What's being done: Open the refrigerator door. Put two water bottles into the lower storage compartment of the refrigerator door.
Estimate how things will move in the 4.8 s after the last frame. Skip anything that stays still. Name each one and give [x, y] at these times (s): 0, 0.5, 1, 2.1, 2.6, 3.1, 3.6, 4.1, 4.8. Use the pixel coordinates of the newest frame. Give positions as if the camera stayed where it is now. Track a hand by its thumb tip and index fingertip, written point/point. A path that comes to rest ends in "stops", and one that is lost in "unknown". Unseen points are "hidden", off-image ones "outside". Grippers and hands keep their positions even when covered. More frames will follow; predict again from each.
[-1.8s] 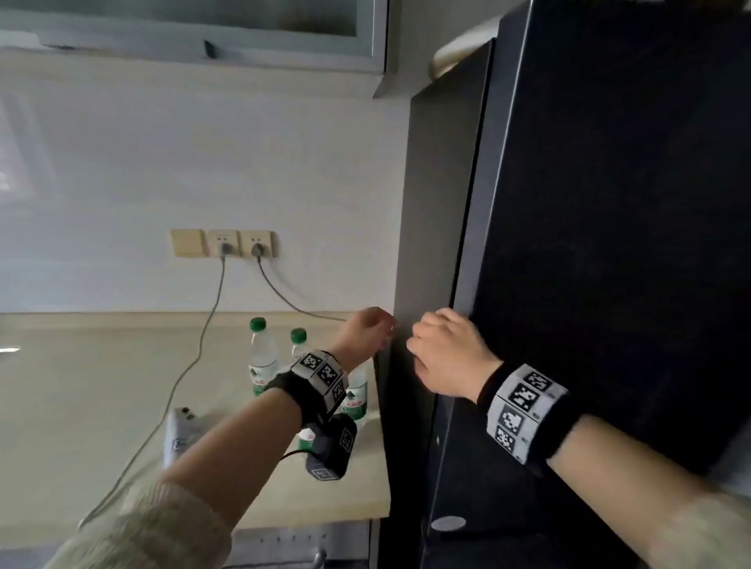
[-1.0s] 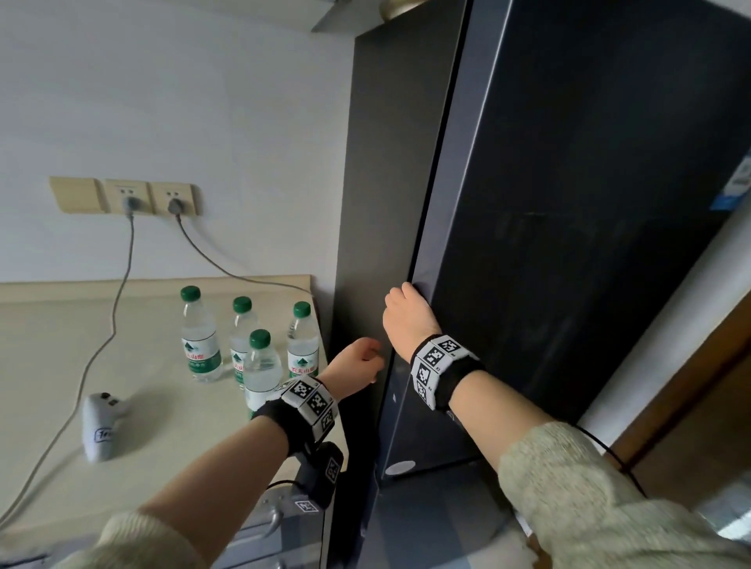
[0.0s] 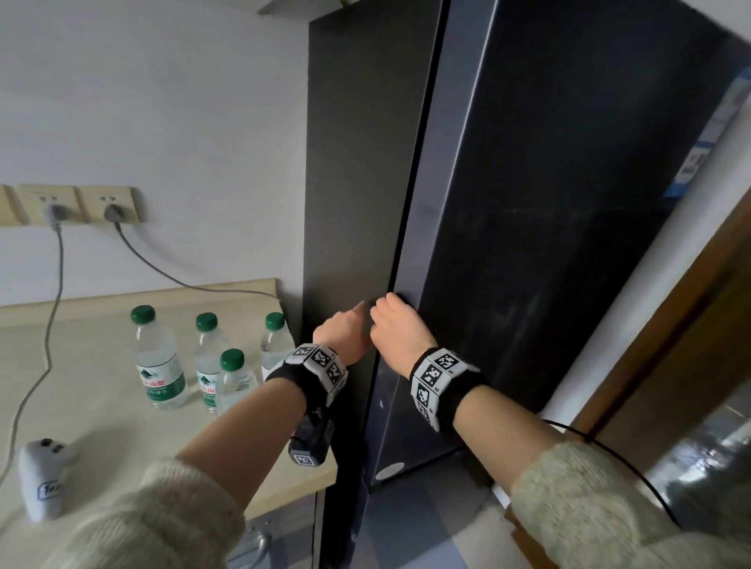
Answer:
black refrigerator door: [540, 235] [539, 237] [560, 274] outside outside stops
green-capped water bottle: [277, 350] [277, 350] [277, 350] [277, 350] [277, 350] [277, 350] [278, 361] [270, 365] [306, 363]
left hand: [368, 329]/[369, 305] [366, 310]/[368, 312] [383, 316]/[376, 321] [499, 438]/[512, 446] [356, 430]/[369, 440] [257, 423]/[203, 398] [269, 412]/[231, 386] [267, 412]/[238, 395] [273, 416]/[241, 393]
right hand: [377, 333]/[375, 319] [378, 339]/[375, 325] [448, 400]/[451, 405] [621, 562]/outside [392, 481]/[407, 488] [284, 405]/[296, 388] [270, 386]/[290, 356] [259, 382]/[270, 365] [284, 385]/[302, 358]

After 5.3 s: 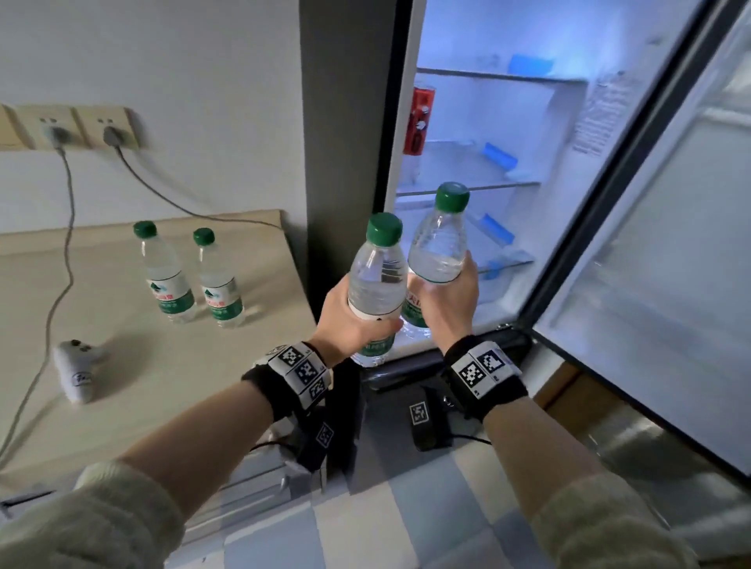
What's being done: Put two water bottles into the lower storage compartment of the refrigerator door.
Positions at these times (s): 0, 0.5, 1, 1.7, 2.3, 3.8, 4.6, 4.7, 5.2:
green-capped water bottle: [377, 291] [589, 254] [697, 207] [724, 216] [724, 231] [689, 278] [674, 296] [674, 298] [657, 305]
green-capped water bottle: [434, 258] [684, 225] outside outside outside outside stops
left hand: [402, 327]/[383, 290] [613, 291]/[593, 254] [719, 246]/[695, 210] [743, 244]/[720, 221] [741, 262]/[720, 234] [671, 301]/[685, 278] [672, 297]/[671, 283] [677, 293]/[669, 285] [680, 290]/[652, 293]
right hand: [405, 275]/[427, 259] [620, 239]/[664, 230] [730, 243]/outside [725, 318]/[746, 301] outside [748, 273]/[744, 287] [736, 300]/[735, 321] [733, 299]/[730, 322] [702, 299]/[699, 330]

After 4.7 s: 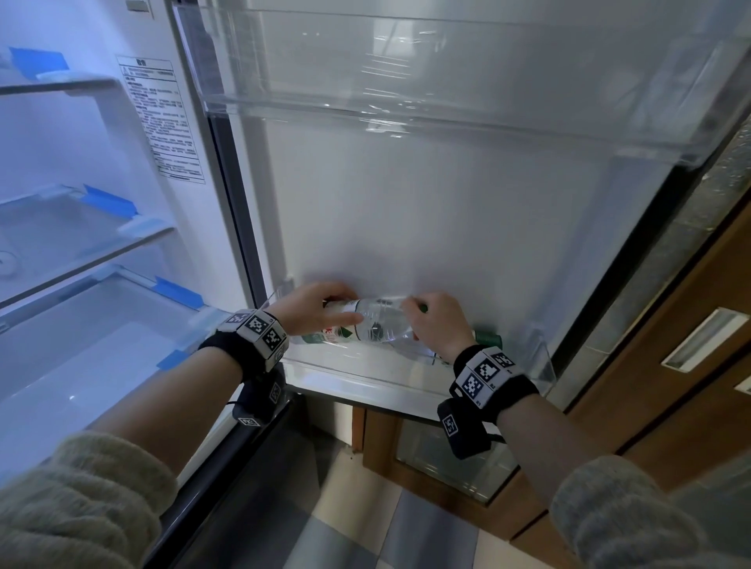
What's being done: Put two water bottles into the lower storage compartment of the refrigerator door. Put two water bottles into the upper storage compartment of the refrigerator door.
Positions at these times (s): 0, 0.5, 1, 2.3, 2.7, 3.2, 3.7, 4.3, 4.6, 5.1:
green-capped water bottle: [361, 321] [351, 338] [347, 342] stops
left hand: [361, 315]/[356, 302] [363, 309]/[342, 324] [365, 321]/[349, 326] [338, 291]/[339, 296] [234, 361]/[240, 367] outside unknown
right hand: [405, 298]/[413, 326] [380, 315]/[398, 341] [376, 322]/[412, 345] [372, 298]/[386, 329] [244, 394]/[275, 417] outside unknown

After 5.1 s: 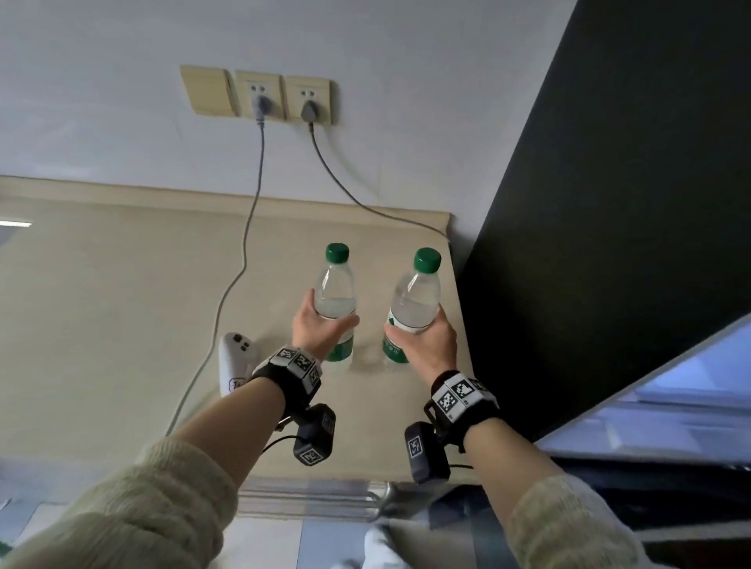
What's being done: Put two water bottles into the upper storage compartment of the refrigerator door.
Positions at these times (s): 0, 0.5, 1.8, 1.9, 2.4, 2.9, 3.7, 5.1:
green-capped water bottle: [336, 303] [409, 345] hidden hidden hidden hidden hidden hidden
green-capped water bottle: [412, 306] [502, 369] hidden hidden hidden hidden hidden hidden
left hand: [357, 318]/[337, 300] [433, 378]/[417, 336] unknown
right hand: [387, 327]/[409, 310] [472, 385]/[495, 363] unknown

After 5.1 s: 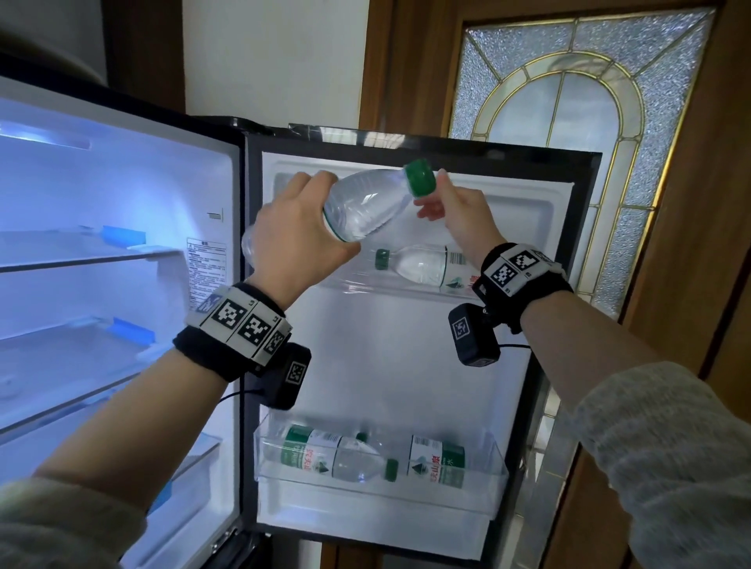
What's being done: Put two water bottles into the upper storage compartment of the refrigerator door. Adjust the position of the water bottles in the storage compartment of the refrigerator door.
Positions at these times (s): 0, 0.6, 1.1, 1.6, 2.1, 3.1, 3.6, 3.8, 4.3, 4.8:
green-capped water bottle: [340, 212] [337, 205] [343, 204] [349, 230] [351, 245] [349, 256] stops
left hand: [356, 242]/[336, 194] [353, 220]/[349, 178] [370, 236]/[359, 170] [355, 228]/[348, 189] [353, 220]/[353, 224] [358, 230]/[354, 244] [336, 313]/[345, 302] [328, 368]/[334, 362] [316, 427]/[334, 416] [323, 463]/[329, 450]
right hand: [441, 172]/[417, 207] [390, 184]/[393, 209] [417, 177]/[407, 200] [416, 201]/[406, 216] [414, 228]/[407, 242] [403, 236]/[405, 246] [349, 292]/[350, 302] [341, 352]/[345, 363] [348, 434]/[351, 436] [337, 438]/[344, 437]

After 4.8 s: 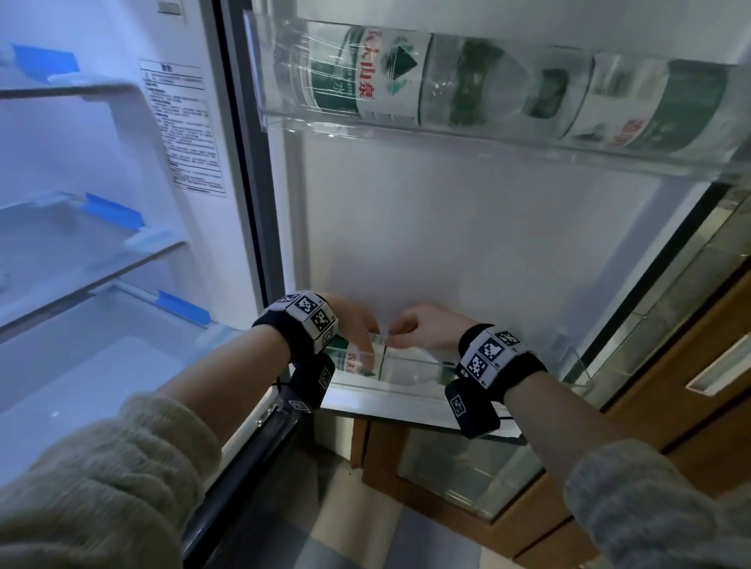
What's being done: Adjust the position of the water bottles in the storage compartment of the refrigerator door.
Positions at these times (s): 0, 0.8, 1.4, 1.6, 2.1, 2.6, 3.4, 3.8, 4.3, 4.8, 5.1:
green-capped water bottle: [381, 360] [374, 324] [380, 298] [381, 296] [385, 299] [386, 297] [387, 297] [387, 298] [385, 297] [381, 296] [370, 295]
green-capped water bottle: [464, 354] [464, 354] [464, 354] [464, 354] [464, 354] [466, 352] [466, 350] [482, 308] [440, 300] [436, 298] [420, 297]
left hand: [368, 366]/[371, 349] [378, 342]/[373, 318] [385, 324]/[393, 287] [386, 323]/[393, 289] [402, 315]/[398, 290] [405, 341]/[392, 317] [405, 333]/[395, 313] [405, 334]/[395, 312] [406, 334]/[388, 304] [398, 332]/[383, 306] [391, 329]/[379, 304]
right hand: [383, 341]/[388, 337] [406, 299]/[405, 295] [379, 261]/[385, 232] [380, 263]/[389, 233] [408, 248]/[407, 256] [447, 368]/[461, 345] [450, 366]/[455, 339] [456, 312]/[476, 287] [421, 306]/[438, 277] [416, 339]/[436, 312] [400, 337]/[415, 314]

